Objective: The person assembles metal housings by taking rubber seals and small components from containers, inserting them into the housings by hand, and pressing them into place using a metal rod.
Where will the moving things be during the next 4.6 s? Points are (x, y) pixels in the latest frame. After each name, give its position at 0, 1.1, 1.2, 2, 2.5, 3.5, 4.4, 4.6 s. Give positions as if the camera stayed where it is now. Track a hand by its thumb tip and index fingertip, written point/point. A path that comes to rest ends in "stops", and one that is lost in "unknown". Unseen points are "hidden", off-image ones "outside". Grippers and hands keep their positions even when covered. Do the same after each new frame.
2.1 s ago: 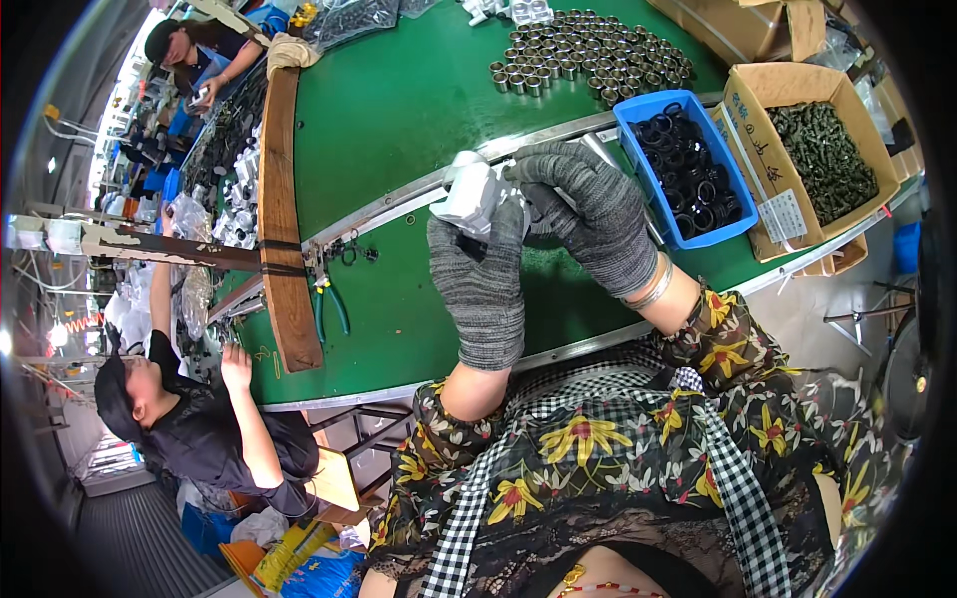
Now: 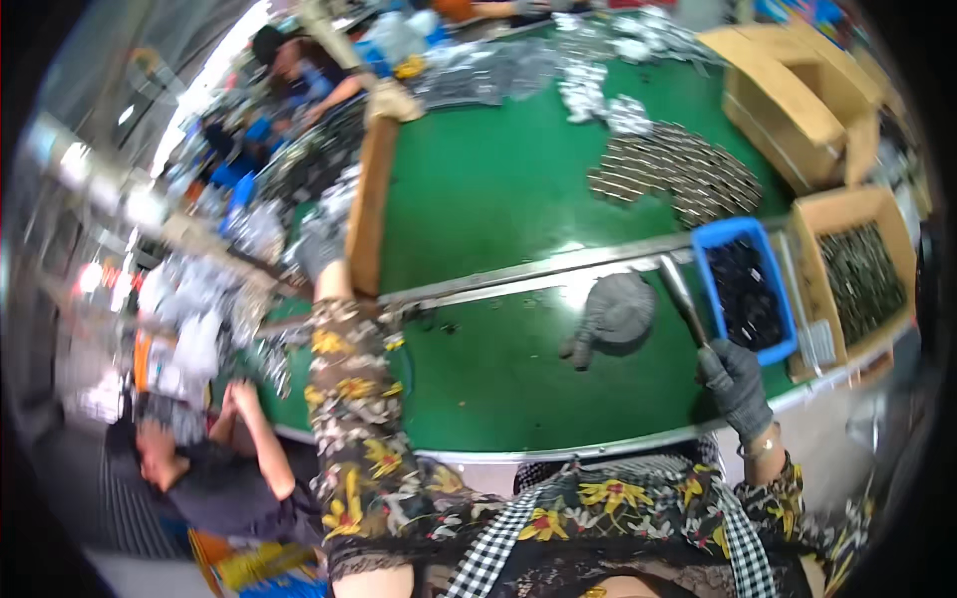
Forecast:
silver metal housing: (627, 117) (620, 97) (620, 116) (685, 369) (659, 362) (664, 332) (630, 302) (615, 307)
left hand: (330, 222)/(326, 229) (598, 98)/(590, 95) (585, 116)/(585, 114) (618, 329)/(637, 309) (605, 341)/(614, 323) (623, 303)/(631, 285) (622, 295)/(608, 273) (633, 299)/(624, 281)
right hand: (706, 353)/(707, 369) (665, 393)/(673, 396) (668, 389)/(673, 393) (642, 337)/(646, 309) (764, 291)/(753, 284) (734, 279)/(731, 276) (627, 312)/(642, 297) (620, 301)/(639, 288)

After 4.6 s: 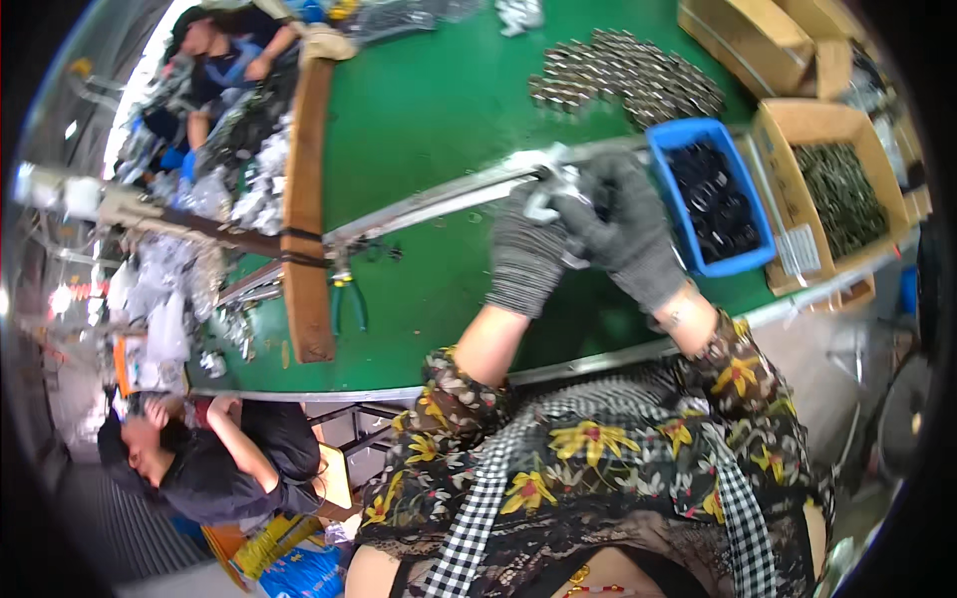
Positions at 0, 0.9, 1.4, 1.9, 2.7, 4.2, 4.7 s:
silver metal housing: (556, 190) (575, 189) (583, 195) (611, 224) (611, 252) (564, 197) (546, 175)
black rubber seals: hidden hidden hidden hidden hidden (592, 203) (571, 192)
left hand: (589, 202)/(578, 185) (592, 203)/(564, 176) (588, 219)/(561, 183) (632, 257)/(598, 185) (644, 294)/(615, 220) (581, 213)/(575, 177) (568, 186)/(550, 160)
right hand: (572, 201)/(593, 187) (593, 207)/(602, 192) (601, 209)/(604, 188) (626, 201)/(610, 170) (606, 252)/(595, 196) (609, 217)/(616, 204) (582, 219)/(596, 206)

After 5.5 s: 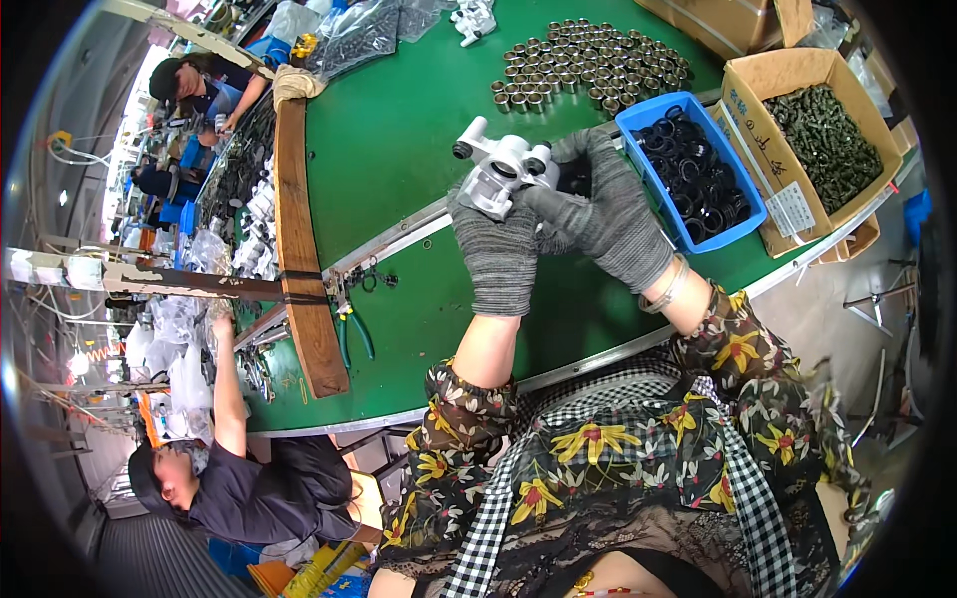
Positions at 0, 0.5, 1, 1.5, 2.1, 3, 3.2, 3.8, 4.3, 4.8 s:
silver metal housing: (504, 172) (517, 190) (563, 252) (515, 225) (512, 233) (563, 225) (565, 225) (529, 198) stops
metal piston cups: hidden hidden hidden hidden hidden hidden hidden (543, 139) (537, 174) (527, 178)
left hand: (525, 173)/(516, 157) (514, 193)/(493, 178) (586, 280)/(536, 196) (494, 192)/(499, 191) (487, 196)/(511, 197) (574, 239)/(546, 189) (581, 256)/(547, 182) (566, 227)/(509, 171) (559, 232)/(510, 163) (554, 232)/(509, 162)
right hand: (536, 199)/(557, 166) (549, 208)/(560, 170) (567, 250)/(562, 215) (797, 76)/(793, 75) (858, 99)/(866, 108) (646, 95)/(653, 92) (607, 100)/(609, 94) (553, 142)/(553, 135) (575, 196)/(553, 188) (573, 187)/(554, 194)

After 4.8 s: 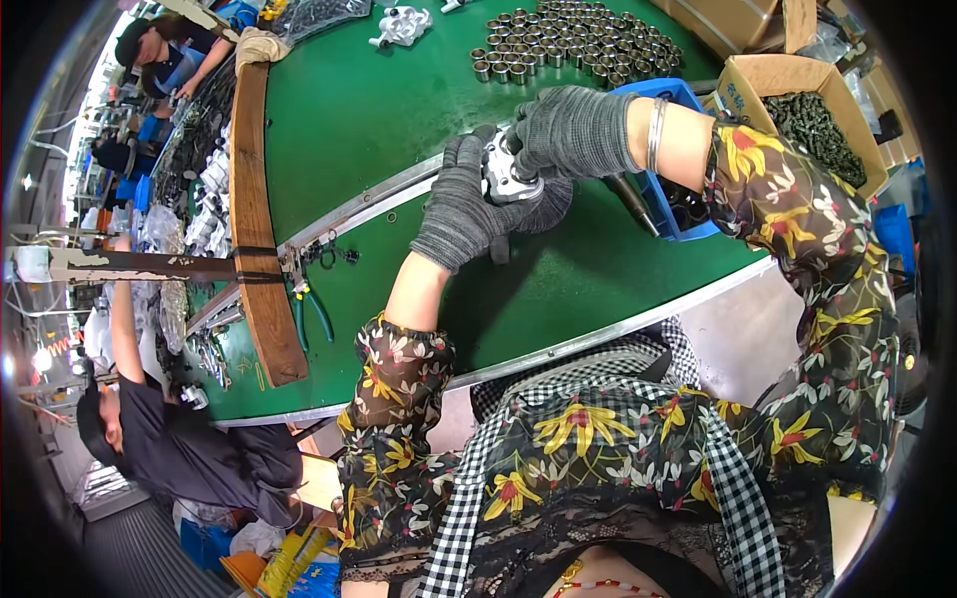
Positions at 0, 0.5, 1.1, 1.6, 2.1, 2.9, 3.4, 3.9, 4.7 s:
silver metal housing: (510, 167) (499, 167) (508, 161) (511, 174) (527, 164) (516, 168) (514, 172) (531, 159) (485, 185)
tapered metal rod: (630, 199) (630, 199) (572, 99) (477, 131) (544, 106) (502, 113) (490, 115) (605, 104) (612, 196)
metal piston cups: (508, 145) (501, 154) (511, 152) (523, 152) (535, 152) hidden hidden hidden hidden
left hand: (535, 203)/(490, 128) (523, 220)/(475, 135) (480, 135)/(500, 137) (549, 186)/(514, 145) (480, 137)/(524, 139) (468, 144)/(514, 137) (465, 153)/(513, 143) (535, 175)/(522, 145) (511, 201)/(476, 165)
right hand: (557, 157)/(536, 164) (541, 94)/(527, 92) outside/(551, 7) (457, 83)/(460, 114) (524, 7)/(519, 79) (475, 32)/(470, 77) (455, 68)/(463, 88) (523, 52)/(524, 42) (849, 119)/(849, 116)

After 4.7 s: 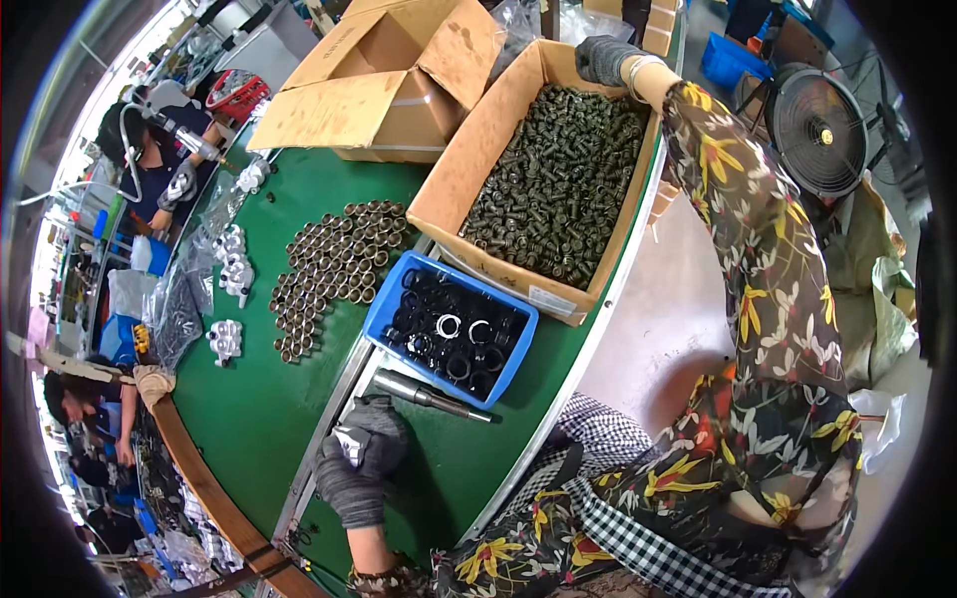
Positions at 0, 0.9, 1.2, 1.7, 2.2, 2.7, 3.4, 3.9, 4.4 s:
silver metal housing: (351, 446) (351, 455) (353, 456) (355, 456) (357, 447) (354, 457) (323, 526) (324, 528) (327, 538)
dark green bolt: hidden hidden hidden hidden hidden (459, 217) (322, 504) (321, 511) (321, 519)
left hand: (376, 443)/(336, 437) (375, 454)/(342, 450) (379, 453)/(345, 451) (376, 457)/(339, 449) (382, 446)/(340, 445) (376, 449)/(339, 450) (306, 538)/(305, 496) (351, 524)/(317, 528) (363, 539)/(318, 544)
right hand: (584, 70)/(583, 65) (581, 93)/(581, 89) (579, 90)/(579, 87) (564, 87)/(565, 86) (563, 77)/(559, 76) (495, 243)/(492, 225) (347, 503)/(324, 492) (357, 505)/(321, 504) (343, 523)/(325, 511)

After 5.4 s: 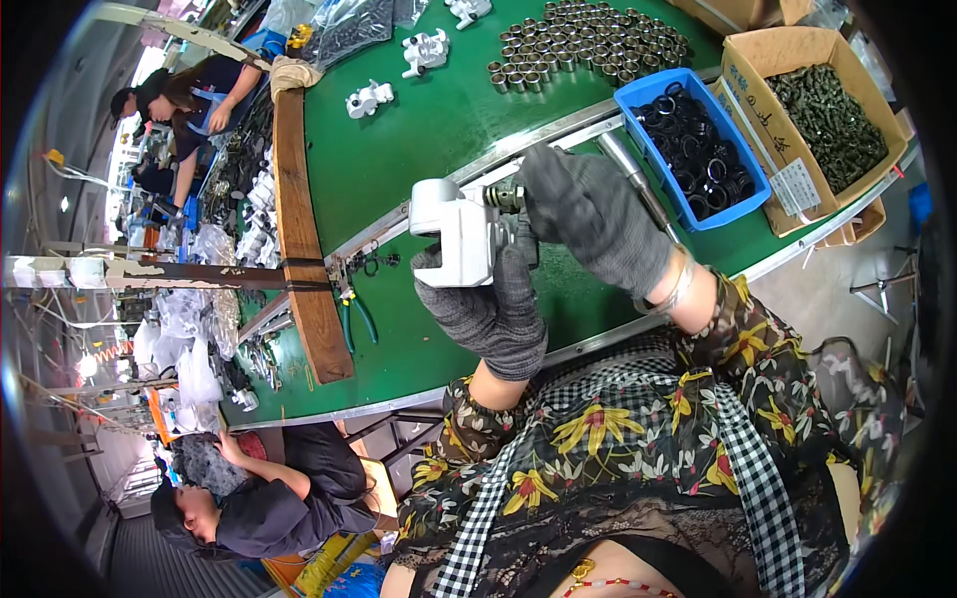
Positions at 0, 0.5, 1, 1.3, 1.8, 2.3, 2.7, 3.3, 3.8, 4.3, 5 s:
silver metal housing: (461, 235) (453, 210) (458, 199) (372, 142) hidden hidden hidden hidden hidden hidden hidden
silver metal housing: (369, 99) (369, 99) (369, 99) (369, 99) (369, 99) (365, 95) (404, 97) (591, 197) (600, 336) (572, 201) (521, 190)
dark green bolt: (504, 196) (493, 176) hidden hidden hidden hidden hidden hidden hidden hidden hidden
left hand: (513, 249)/(427, 244) (508, 229)/(430, 212) (501, 221)/(454, 198) (406, 153)/(365, 132) (279, 214)/(260, 211) (384, 100)/(362, 105) (452, 145)/(404, 106) (595, 258)/(528, 165) (557, 329)/(596, 322) (554, 269)/(572, 201) (535, 213)/(522, 177)
right hand: (518, 195)/(522, 207) (508, 203)/(505, 174) (503, 205)/(507, 184) (519, 128)/(532, 202) (636, 269)/(647, 278) (629, 279)/(643, 285) (625, 272)/(638, 276) (595, 195)/(588, 167) (596, 298)/(578, 270) (699, 133)/(682, 118) (690, 128)/(686, 119)

